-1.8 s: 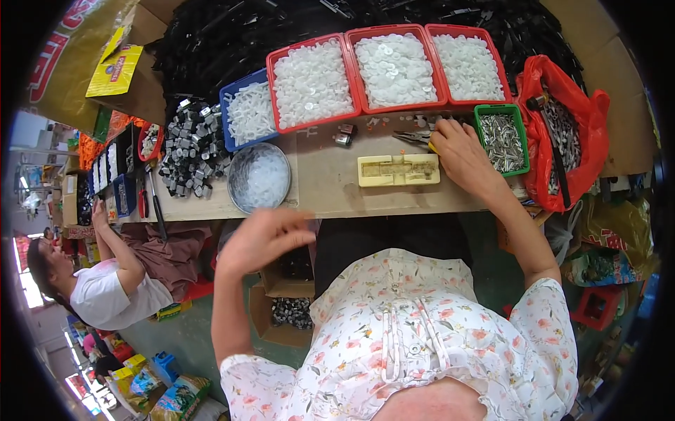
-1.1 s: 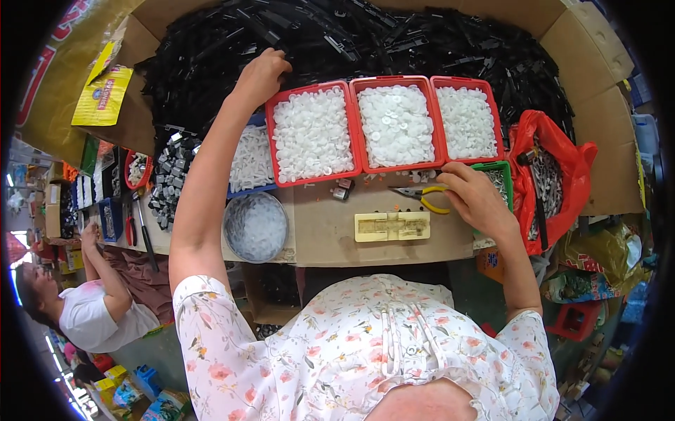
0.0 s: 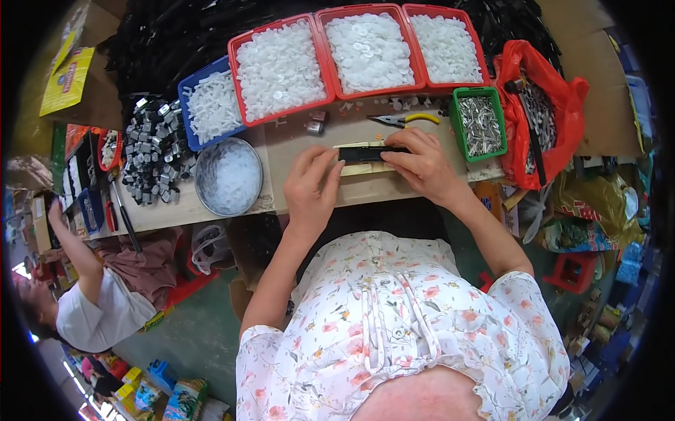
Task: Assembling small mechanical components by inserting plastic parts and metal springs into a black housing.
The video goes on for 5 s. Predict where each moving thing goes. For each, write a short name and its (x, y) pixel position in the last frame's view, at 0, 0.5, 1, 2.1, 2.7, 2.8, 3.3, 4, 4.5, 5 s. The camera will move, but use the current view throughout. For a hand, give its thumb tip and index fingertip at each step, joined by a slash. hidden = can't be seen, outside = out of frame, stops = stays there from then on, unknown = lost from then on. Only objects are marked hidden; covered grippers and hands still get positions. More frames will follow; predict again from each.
small silver motor: (319, 115) (319, 115) hidden (343, 130) (347, 156) stops
left hand: (336, 166)/(332, 152) (335, 165)/(332, 151) (320, 143)/(320, 124) (329, 137)/(331, 125) (329, 156)/(325, 147) (335, 165)/(333, 153) (347, 172)/(346, 155) (302, 76)/(310, 65) (301, 64)/(306, 62) (309, 70)/(314, 60)
right hand: (393, 165)/(387, 156) (392, 165)/(386, 155) (340, 130)/(322, 116) (349, 141)/(339, 118) (355, 162)/(354, 146) (355, 164)/(352, 149) (362, 164)/(357, 148) (484, 117)/(487, 114) (485, 113)/(488, 111) (468, 105)/(468, 102)

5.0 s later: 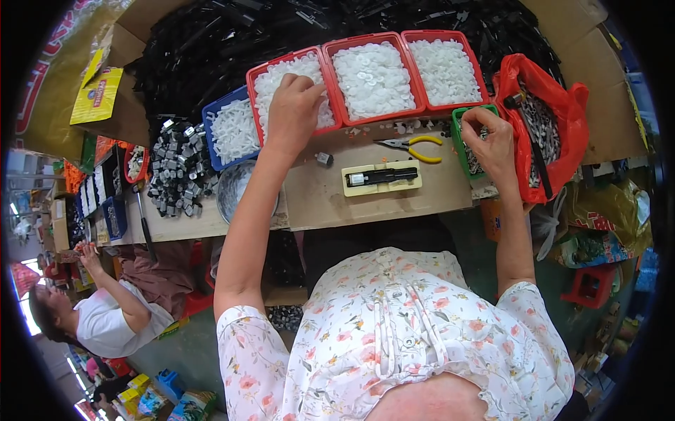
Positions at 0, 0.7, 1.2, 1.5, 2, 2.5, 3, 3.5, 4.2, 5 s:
small white plastic gear: hidden (307, 111) (348, 132) (364, 132) (366, 148) (366, 165) (374, 176) (369, 178) stops
thin metal pin: hidden (382, 122) (353, 130) (368, 132) (368, 147) (367, 164) (375, 175) (372, 176) (373, 175) hidden
left hand: (319, 98)/(323, 89) (306, 95)/(308, 96) (335, 129)/(345, 127) (349, 133)/(357, 130) (354, 154)/(361, 148) (371, 174)/(364, 153) (375, 188)/(365, 163) (368, 203)/(367, 184) (368, 198)/(370, 182) (369, 116)/(369, 109)
right hand: (466, 124)/(466, 121) (391, 122)/(386, 114) (359, 132)/(355, 125) (374, 135)/(372, 126) (375, 149)/(371, 139) (375, 164)/(372, 157) (382, 175)/(382, 169) (381, 177)/(379, 170) (389, 174)/(386, 166) (482, 133)/(483, 127)

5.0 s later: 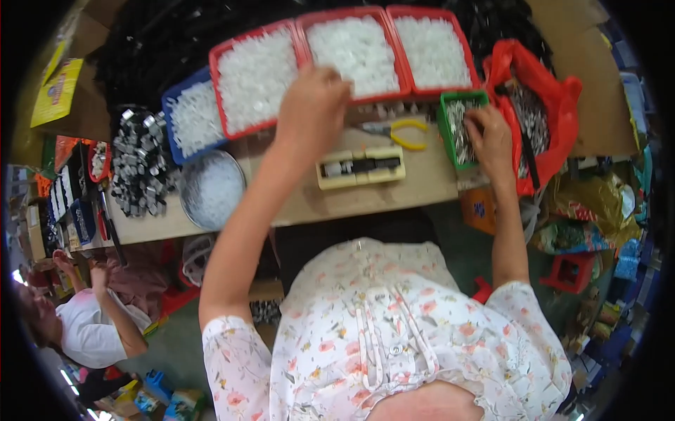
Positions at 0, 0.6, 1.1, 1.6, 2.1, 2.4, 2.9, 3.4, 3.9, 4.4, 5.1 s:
flat white plastic gear: hidden hidden (349, 61) (384, 107) (380, 116) (375, 129) (365, 140) (351, 152) (351, 161) (358, 164) (354, 166)
thin metal pin: hidden hidden hidden (388, 108) (379, 116) (376, 127) (364, 136) (353, 149) (353, 159) stops
left hand: (348, 97)/(348, 89) (355, 79)/(356, 70) (347, 64)/(348, 61) (371, 102)/(373, 101) (370, 114)/(374, 110) (368, 133)/(370, 127) (362, 147)/(364, 143) (351, 155)/(355, 152) (350, 166)/(355, 163) (352, 175)/(354, 172) (350, 190)/(355, 173)
right hand: (471, 119)/(473, 113) (468, 118)/(471, 115) (472, 113)/(472, 107) (401, 115)/(397, 102) (393, 125)/(389, 114) (385, 124)/(381, 119) (372, 139)/(369, 133) (364, 153)/(363, 145) (363, 167)/(361, 157) (371, 170)/(368, 161) (371, 175)/(367, 167)

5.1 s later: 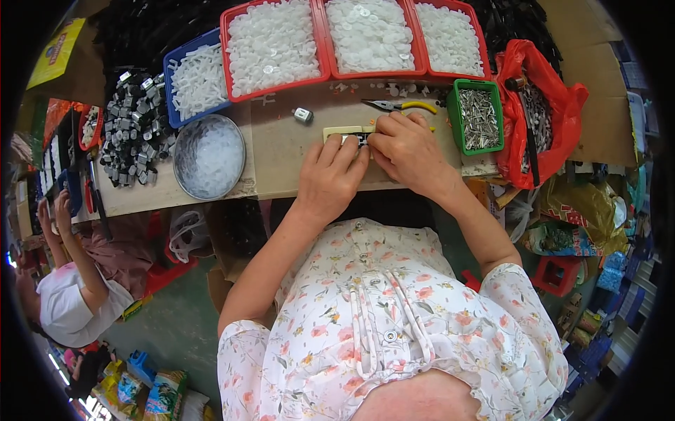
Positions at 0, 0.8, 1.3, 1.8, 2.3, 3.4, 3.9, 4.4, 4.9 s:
white plastic gear with hub: hidden hidden hidden hidden hidden hidden (420, 72) (391, 97) (396, 116)
thin metal pin: hidden hidden hidden hidden hidden (485, 104) (438, 74) (395, 97) (399, 116)
left hand: (355, 165)/(363, 148) (354, 163)/(358, 147) (362, 162)/(363, 141) (372, 151)/(366, 138) (432, 47)/(431, 44) (429, 41)/(429, 39) (412, 62)/(420, 65) (374, 85)/(387, 95) (399, 122)/(396, 108)
right hand: (377, 152)/(374, 144) (429, 128)/(425, 119) (486, 114)/(487, 108) (481, 119)/(485, 115) (482, 117)/(485, 113) (490, 108)/(490, 105) (445, 84)/(449, 77) (402, 102)/(405, 92) (404, 122)/(408, 115)

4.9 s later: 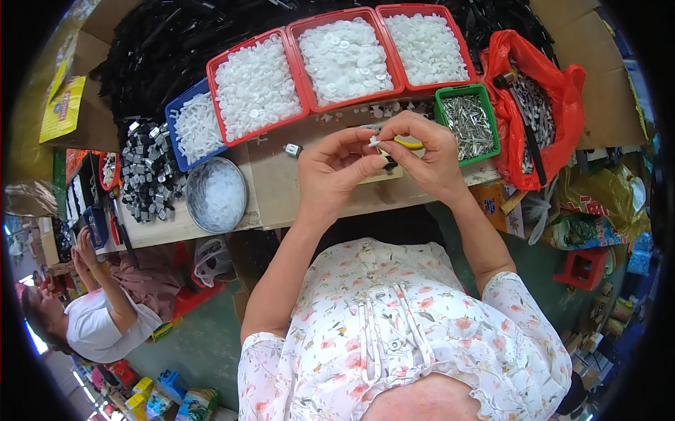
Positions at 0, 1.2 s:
white plastic gear with hub: (373, 142) (357, 167)
thin metal pin: (377, 142) (359, 164)
left hand: (375, 149)/(374, 133) (359, 192)/(357, 174)
right hand: (383, 147)/(385, 139) (373, 167)/(367, 158)

